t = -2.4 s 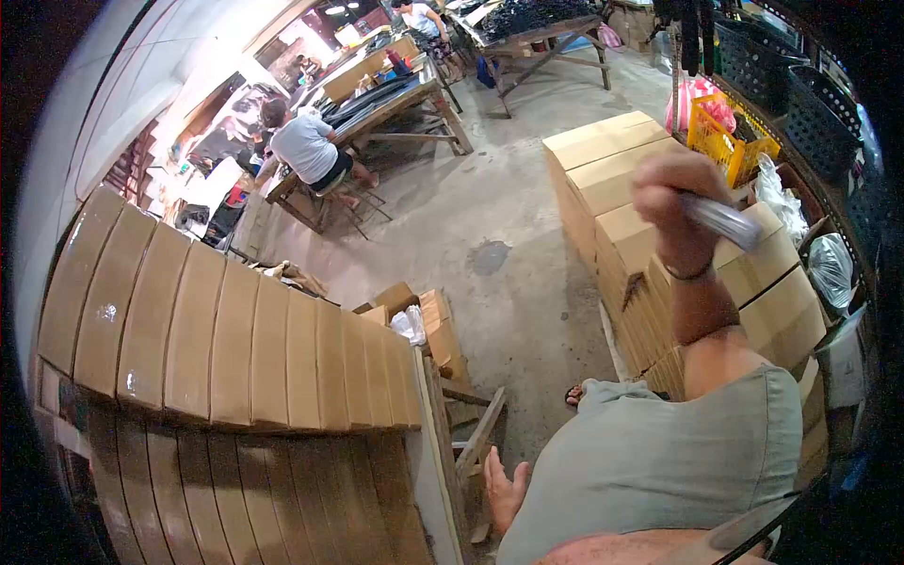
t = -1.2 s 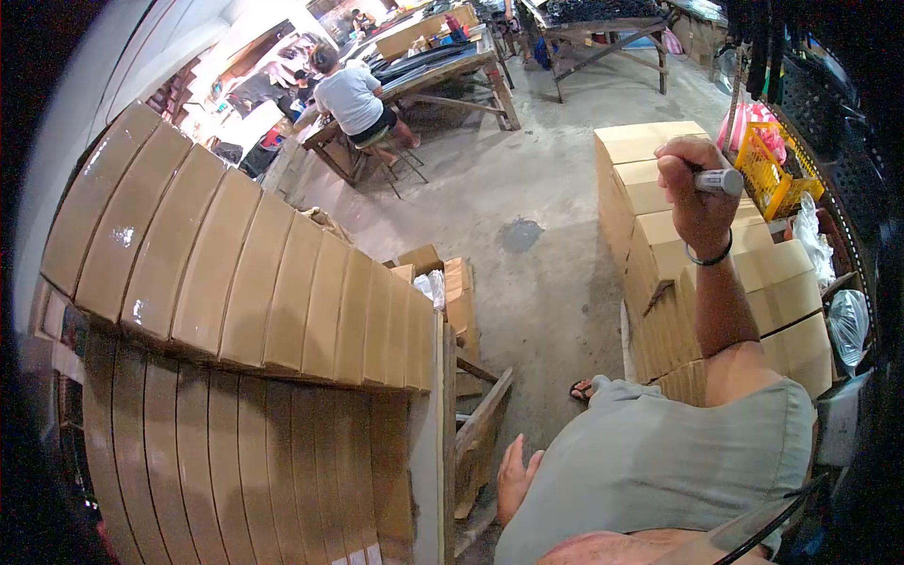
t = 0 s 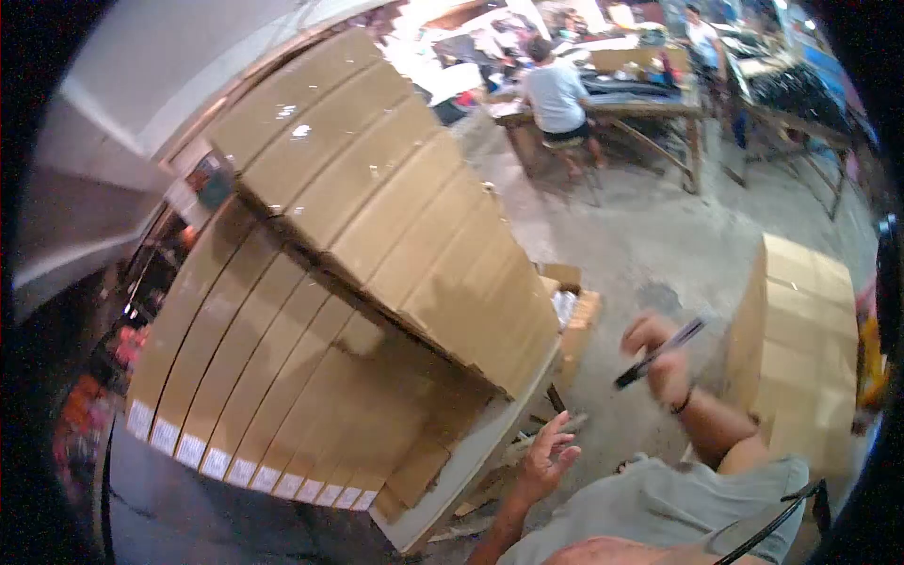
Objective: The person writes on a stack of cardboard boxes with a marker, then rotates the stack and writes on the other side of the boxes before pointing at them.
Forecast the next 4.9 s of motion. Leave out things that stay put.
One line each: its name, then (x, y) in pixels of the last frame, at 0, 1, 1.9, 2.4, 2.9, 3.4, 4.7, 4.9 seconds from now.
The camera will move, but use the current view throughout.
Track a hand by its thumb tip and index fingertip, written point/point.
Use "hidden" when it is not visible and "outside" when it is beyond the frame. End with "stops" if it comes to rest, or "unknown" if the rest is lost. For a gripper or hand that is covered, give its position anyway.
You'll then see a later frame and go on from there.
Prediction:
grey permanent marker: (667, 347) (612, 126) (434, 47) (405, 17) (403, 26) (403, 23) (410, 36) (409, 39)
black marker cap: (630, 376) (297, 352) (188, 164) (183, 173) stops
left hand: (578, 448)/(563, 416) (309, 330)/(302, 335) (214, 128)/(202, 142) (198, 145)/(197, 157) (195, 149)/(196, 160) (198, 144)/(201, 154) stops
right hand: (665, 363)/(635, 351) (579, 119)/(579, 99) (398, 46)/(398, 28) (371, 12)/outside (370, 18)/(370, 5) (371, 17)/(372, 3) (375, 49)/(381, 35) (374, 55)/(378, 42)

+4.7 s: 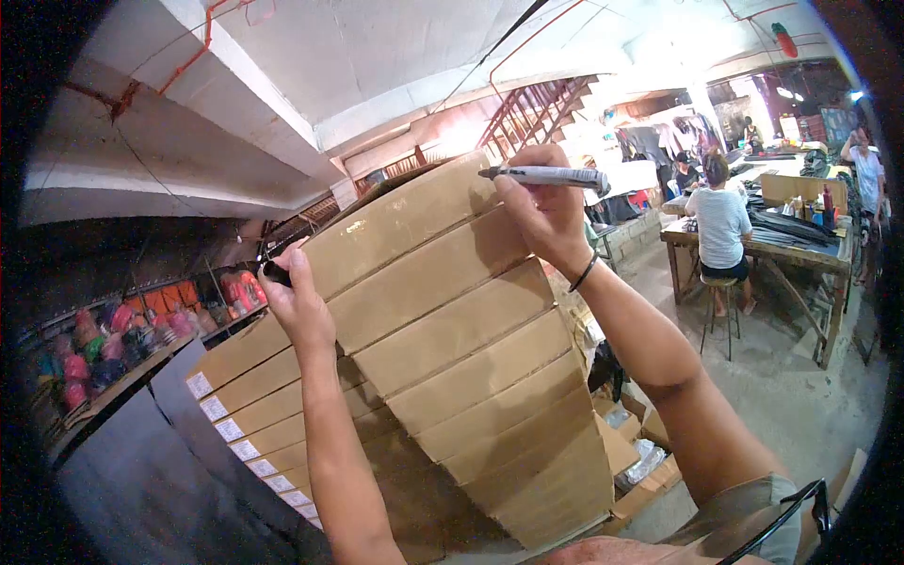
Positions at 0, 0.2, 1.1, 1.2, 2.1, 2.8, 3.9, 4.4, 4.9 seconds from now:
grey permanent marker: (547, 177) (546, 179) (538, 180) (538, 181) (542, 179) (575, 249) (596, 270) (582, 311) (589, 315)
right hand: (502, 186)/(512, 168) (500, 192)/(509, 175) (492, 196)/(496, 175) (491, 194)/(497, 175) (503, 189)/(510, 176) (539, 255)/(545, 241) (563, 274)/(575, 269) (556, 311)/(570, 298) (560, 310)/(574, 302)

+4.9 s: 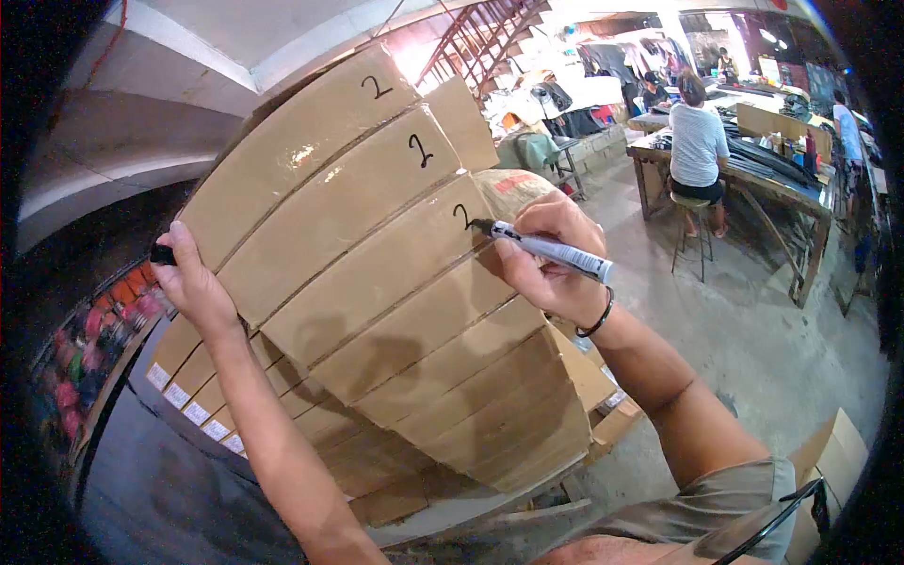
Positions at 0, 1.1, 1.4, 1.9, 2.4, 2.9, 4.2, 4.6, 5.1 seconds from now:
grey permanent marker: (548, 249) (569, 309) (596, 337) (576, 344) (588, 347) (590, 371) (609, 378) (601, 395) (603, 364)
black marker cap: (162, 254) (159, 252) (156, 252) (154, 251) (149, 251) hidden (378, 471) (395, 454) (407, 451)
left hand: (174, 228)/(179, 229) (172, 223)/(185, 221) (170, 222)/(181, 223) (171, 219)/(181, 219) (168, 221)/(173, 220) (164, 225)/(163, 212) (384, 482)/(380, 464) (413, 448)/(389, 434) (419, 438)/(410, 436)
right hand: (508, 243)/(526, 232) (534, 304)/(551, 290) (563, 337)/(580, 323) (545, 350)/(562, 328) (558, 339)/(571, 330) (563, 374)/(580, 358) (596, 383)/(607, 361) (581, 396)/(593, 384) (581, 373)/(588, 358)

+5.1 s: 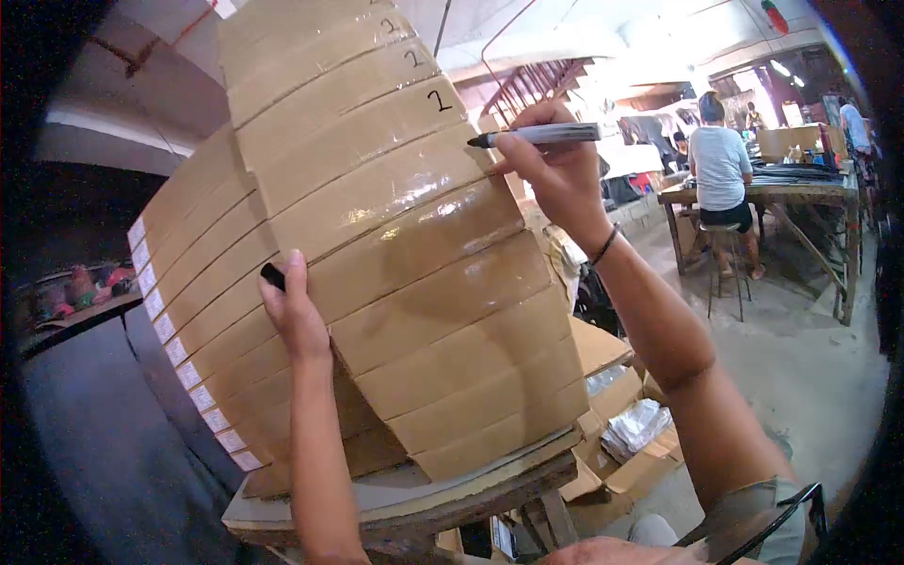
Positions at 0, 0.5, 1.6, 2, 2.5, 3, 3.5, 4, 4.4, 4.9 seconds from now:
grey permanent marker: (540, 136) (513, 128) (549, 177) (543, 193) (552, 190) (578, 256) (581, 262) (607, 319) (606, 324) (629, 353)
right hand: (504, 141)/(513, 126) (484, 140)/(500, 133) (518, 181)/(531, 171) (511, 207)/(523, 192) (516, 205)/(530, 192) (544, 265)/(555, 253) (549, 270)/(560, 260) (577, 320)/(589, 314) (577, 326)/(588, 320) (598, 356)/(609, 347)

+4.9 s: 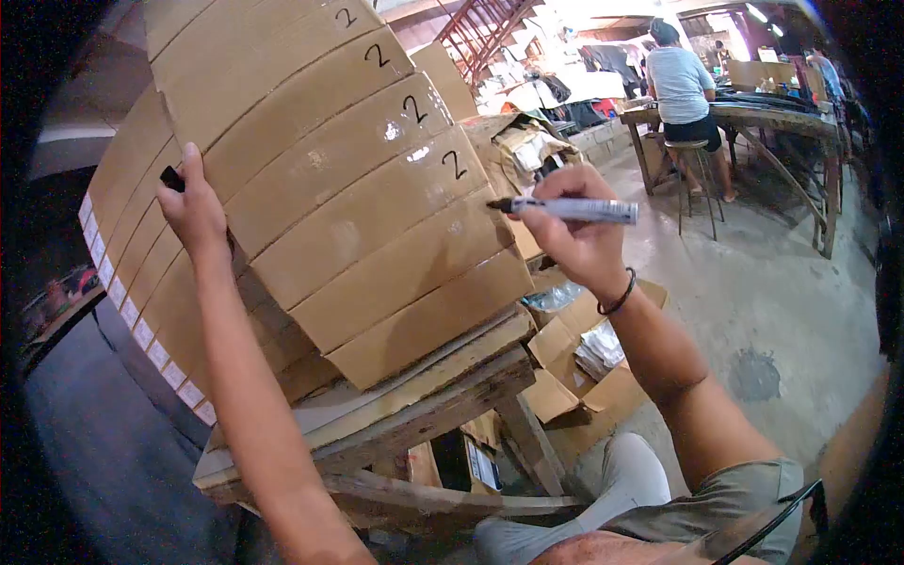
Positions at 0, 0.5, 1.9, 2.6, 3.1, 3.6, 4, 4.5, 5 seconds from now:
grey permanent marker: (568, 209) (545, 236) (571, 304) (560, 250) (600, 238) hidden hidden hidden (47, 243)
black marker cap: (172, 179) (171, 179) (166, 177) (169, 179) (169, 178) (164, 175) (161, 248) (99, 518) (85, 456)
left hand: (190, 143)/(193, 167) (186, 144)/(190, 164) (188, 142)/(184, 149) (186, 141)/(187, 150) (184, 145)/(189, 150) (175, 139)/(177, 158) (176, 228)/(168, 233) (101, 508)/(105, 516) (85, 448)/(92, 458)
right hand: (528, 214)/(542, 203) (511, 238)/(523, 229) (538, 301)/(548, 293) (525, 253)/(543, 239) (569, 235)/(585, 218) unknown

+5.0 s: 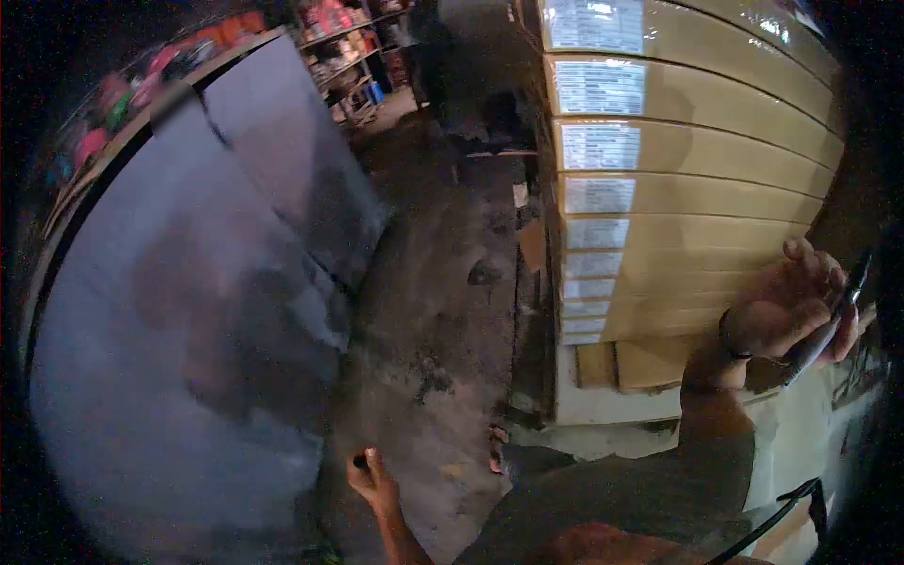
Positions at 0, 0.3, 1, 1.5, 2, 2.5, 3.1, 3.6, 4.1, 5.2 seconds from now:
grey permanent marker: (826, 328) (751, 214) (350, 155) (388, 141) (470, 15) (492, 12) (488, 19) (495, 57) (496, 66) (489, 90)
black marker cap: (360, 460) (337, 271) (411, 47) outside outside outside outside outside outside outside
left hand: (366, 449)/(372, 452) (352, 261)/(354, 262) (427, 39)/(421, 40) outside outside outside outside outside stops
right hand: (820, 334)/(846, 316) (745, 217)/(779, 214) (361, 147)/(341, 135) (408, 125)/(415, 117) (480, 10)/(472, 3) (502, 4)/outside (501, 10)/(492, 5) (509, 51)/(499, 43) (513, 57)/(501, 50) (497, 75)/(505, 87)

